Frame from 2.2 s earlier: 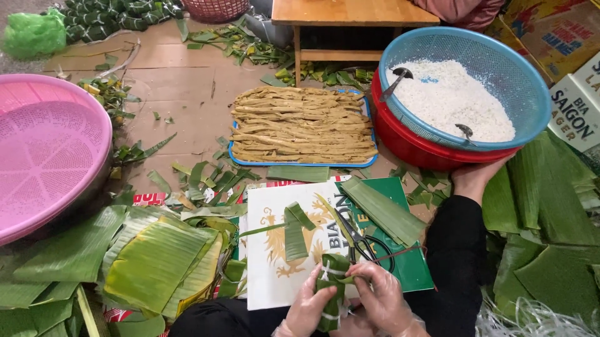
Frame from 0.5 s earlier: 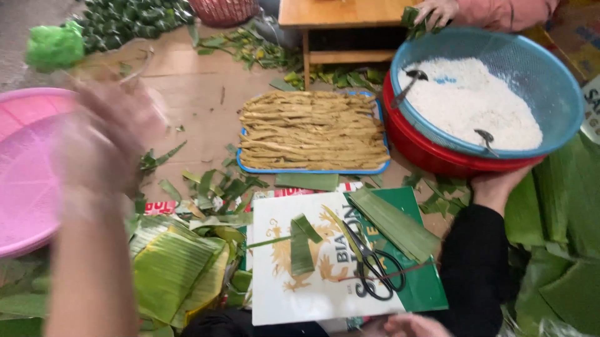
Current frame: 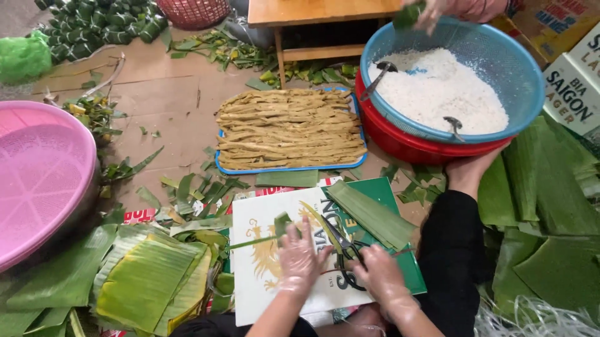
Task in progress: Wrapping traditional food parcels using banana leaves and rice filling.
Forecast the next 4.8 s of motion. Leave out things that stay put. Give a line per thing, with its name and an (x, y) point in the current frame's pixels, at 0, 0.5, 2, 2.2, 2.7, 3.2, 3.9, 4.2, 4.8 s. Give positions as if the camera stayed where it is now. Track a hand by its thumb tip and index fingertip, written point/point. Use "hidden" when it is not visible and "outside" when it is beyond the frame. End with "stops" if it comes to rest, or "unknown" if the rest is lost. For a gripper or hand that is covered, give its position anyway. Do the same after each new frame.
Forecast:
black scissors: (345, 250) (373, 242) (393, 230) (401, 241) (383, 265) (382, 262) (382, 258) stops
banana leaf scraps: (284, 227) (300, 238) (335, 239) (337, 233) (199, 207) hidden hidden hidden hidden
reddish-brown tie string: hidden hidden hidden hidden (280, 216) (311, 251) (254, 256) (223, 264) (223, 264)
left hand: (332, 244)/(303, 213) (357, 252)/(359, 230) (342, 292)/(344, 281) (359, 269)/(365, 257) (202, 218)/(205, 210) (298, 247)/(304, 241) (165, 279)/(152, 266) (164, 283)/(154, 268) (166, 281)/(157, 266)
right hand: (351, 265)/(362, 258) (373, 257)/(382, 250) (391, 245)/(399, 235) (400, 256)/(406, 249) (382, 273)/(391, 259) (320, 260)/(314, 264) (278, 252)/(268, 239) (205, 258)/(206, 265) (197, 251)/(205, 249)

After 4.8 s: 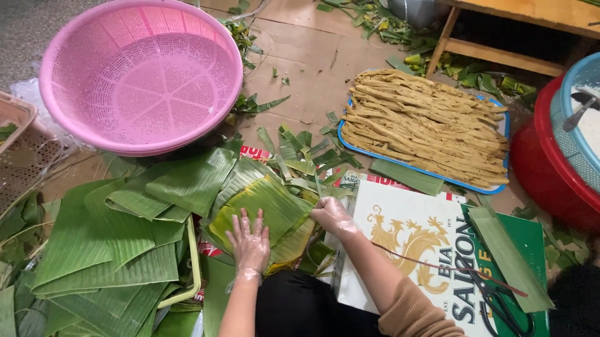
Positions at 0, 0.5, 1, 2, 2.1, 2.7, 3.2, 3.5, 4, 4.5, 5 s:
layered banana leaf wrapper: (262, 213) (262, 213) (255, 215) (448, 251) (444, 267) (440, 257) (425, 249) (404, 260) (407, 260) (410, 261) (413, 261)
left hand: (266, 228)/(259, 210) (267, 230)/(260, 212) (268, 228)/(260, 211) (407, 268)/(406, 260) (407, 267)/(393, 266) (433, 311)/(438, 274) (397, 310)/(409, 278) (410, 321)/(394, 281) unknown
right hand: (310, 215)/(315, 216) (315, 217)/(313, 219) (266, 197)/(275, 200) (486, 287)/(483, 263) (475, 296)/(477, 276) (431, 316)/(430, 270) (455, 323)/(447, 284) outside outside outside outside

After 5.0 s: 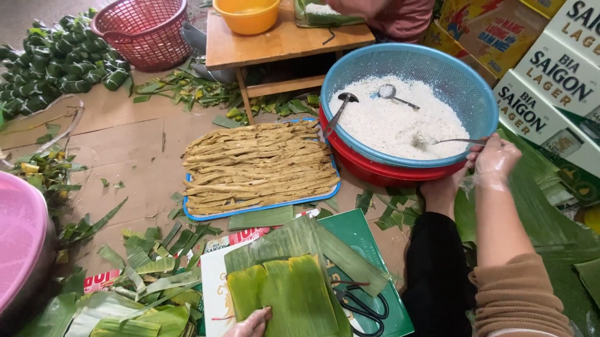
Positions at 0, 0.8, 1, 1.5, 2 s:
metal spoon: (448, 141) (331, 261) (317, 291) (315, 280) (316, 295)
left hand: (262, 324)/(268, 312) (280, 326)/(278, 305) (275, 320)/(272, 300) (276, 319)/(273, 304) (273, 320)/(274, 309)
right hand: (494, 133)/(485, 137) (373, 243)/(361, 250) (350, 285)/(339, 281) (346, 317)/(337, 303) (354, 284)/(345, 287)

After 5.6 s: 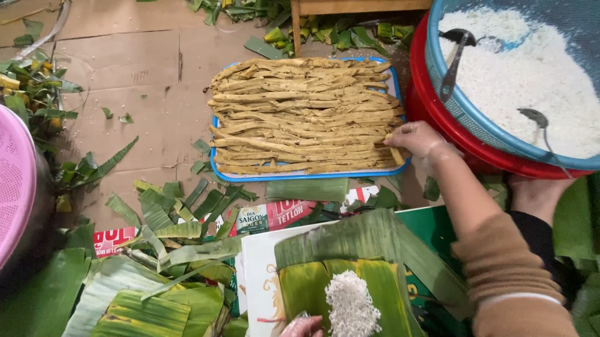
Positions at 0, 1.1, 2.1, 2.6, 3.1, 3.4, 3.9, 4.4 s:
layered banana leaf wrapper: (347, 286) (347, 319) (336, 295) (346, 303) (352, 322) (353, 328) (350, 318) (348, 323)
metal spoon: (544, 136) (544, 136) outside outside outside (489, 244) outside (381, 333)
short piece of yellow filling: (394, 150) (350, 321) (347, 321) (347, 321) (347, 321) (347, 321) hidden hidden
left hand: (320, 331)/(318, 321) outside/(333, 333) (307, 323)/(309, 328) (322, 330)/(323, 330) outside/(336, 331) outside/(342, 328) outside/(334, 318) (336, 333)/(339, 313)
right hand: (387, 144)/(388, 141) (351, 317)/(342, 290) outside outside outside outside/(583, 247) outside outside

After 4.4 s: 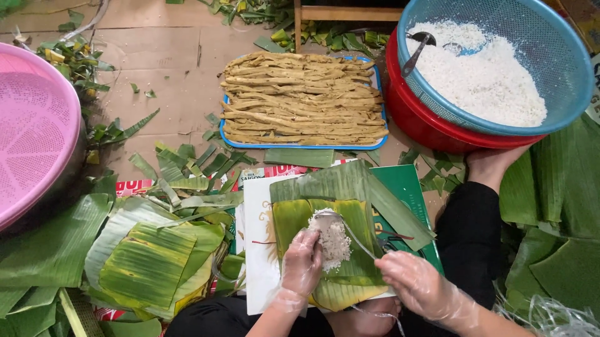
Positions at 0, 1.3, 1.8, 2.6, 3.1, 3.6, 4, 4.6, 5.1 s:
layered banana leaf wrapper: (326, 239) (328, 237) (329, 242) (326, 240) (323, 236) (313, 239) (303, 239) (303, 226) (306, 223)
metal spoon: (349, 232) (494, 116) stops
left hand: (317, 246)/(319, 231) (324, 246)/(322, 242) (298, 256)/(281, 249) (317, 246)/(324, 244) (319, 247)/(327, 240) (306, 253)/(313, 257) (295, 255)/(301, 249) (300, 244)/(305, 244) (310, 246)/(314, 226)
right hand: (387, 279)/(381, 262) (378, 241)/(386, 232) (365, 249)/(374, 253) (344, 238)/(340, 227) (335, 241)/(333, 223) (320, 250)/(306, 231) (307, 255)/(298, 234) (317, 251)/(301, 225) (312, 252)/(300, 221)

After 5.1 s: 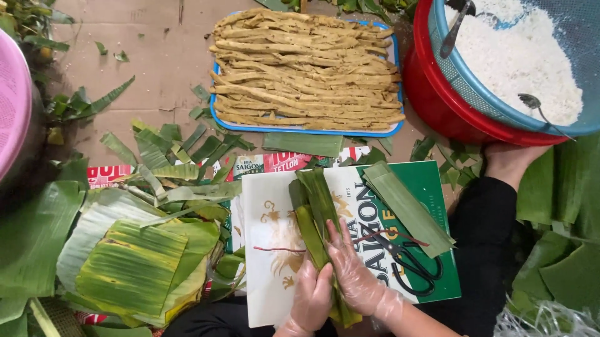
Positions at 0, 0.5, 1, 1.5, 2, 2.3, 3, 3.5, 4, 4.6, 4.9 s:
reddish-brown tie string: (279, 249) (279, 249) (279, 249) (279, 249) (279, 249) (279, 249) (279, 249) (351, 245) (343, 243) (308, 237) (309, 233)
layered banana leaf wrapper: (323, 243) (334, 250) (345, 261) (343, 255) (342, 255) (345, 257) (343, 257) (344, 257) (345, 256) (353, 270) (353, 274)
narrow banana leaf strip: hidden hidden hidden hidden hidden (352, 203) (515, 159) (210, 268) stops
left hand: (329, 270)/(332, 244) (333, 272)/(327, 245) (358, 269)/(360, 244) (346, 264)/(326, 234) (346, 265)/(326, 233) (347, 264)/(328, 235) (348, 266)/(326, 230) (352, 263)/(334, 228) (347, 251)/(331, 228) (357, 263)/(310, 236) (307, 266)/(307, 257)
right hand: (325, 269)/(316, 239) (338, 257)/(328, 227) (363, 292)/(340, 234) (356, 255)/(359, 258) (354, 249)/(357, 247) (386, 234)/(388, 232) (521, 195)/(503, 194) (372, 254)/(373, 254) (372, 253)/(356, 243) (337, 265)/(332, 261) (339, 259)/(337, 258)

